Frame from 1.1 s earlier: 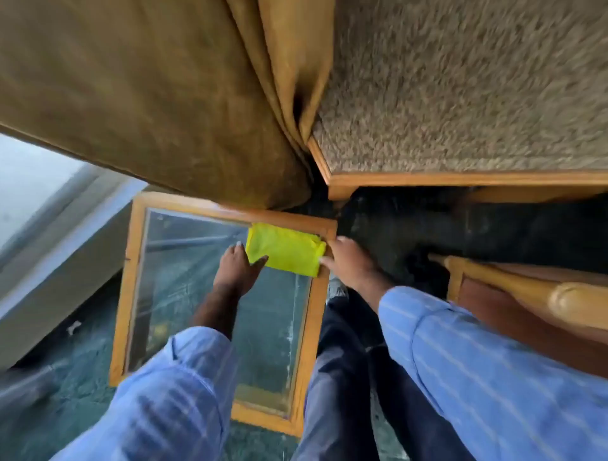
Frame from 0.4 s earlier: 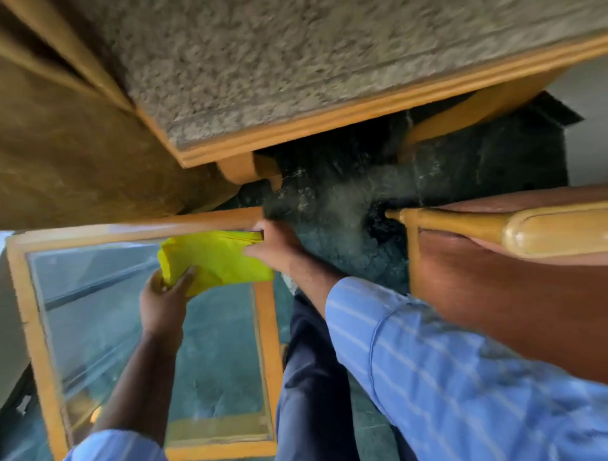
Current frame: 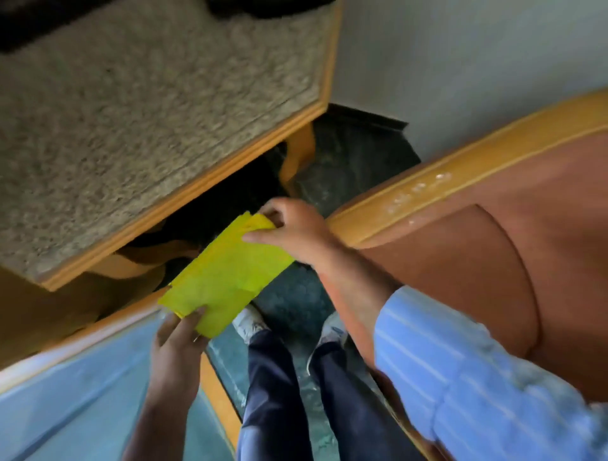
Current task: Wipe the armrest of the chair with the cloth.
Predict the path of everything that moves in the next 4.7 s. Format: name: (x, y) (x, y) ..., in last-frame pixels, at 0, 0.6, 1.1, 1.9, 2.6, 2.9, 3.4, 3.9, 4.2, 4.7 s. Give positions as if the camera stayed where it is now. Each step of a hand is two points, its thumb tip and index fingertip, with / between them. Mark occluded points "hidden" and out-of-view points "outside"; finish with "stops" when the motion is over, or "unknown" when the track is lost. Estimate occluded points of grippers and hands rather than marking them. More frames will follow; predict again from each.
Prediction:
folded yellow cloth: (228, 274) (460, 167) (443, 175) (348, 224) (443, 189) (431, 190) outside outside outside outside
left hand: (208, 308)/(217, 292) (408, 186)/(400, 186) (455, 196)/(464, 152) (358, 250)/(368, 210) (485, 144)/(456, 113) (507, 154)/(482, 149) outside outside outside outside
right hand: (258, 233)/(266, 215) (493, 137)/(495, 130) (526, 109)/(526, 94) (523, 110)/(516, 99) (536, 114)/(568, 91) (426, 206)/(429, 206) outside outside outside outside

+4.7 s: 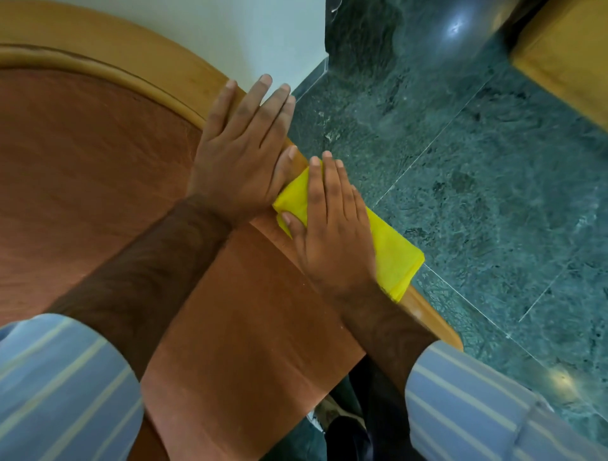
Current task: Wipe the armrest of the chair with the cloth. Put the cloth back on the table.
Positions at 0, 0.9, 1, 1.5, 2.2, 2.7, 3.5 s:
folded yellow cloth: (350, 233) (371, 260) (351, 235) (345, 237) (119, 377) outside outside
left hand: (289, 142)/(282, 94) (293, 143)/(282, 95) (294, 144)/(282, 96) (301, 201)/(264, 205) (55, 440)/(28, 436) outside outside
right hand: (287, 208)/(320, 163) (303, 226)/(336, 185) (284, 203)/(319, 162) (377, 253)/(384, 248) (147, 361)/(150, 327) outside outside

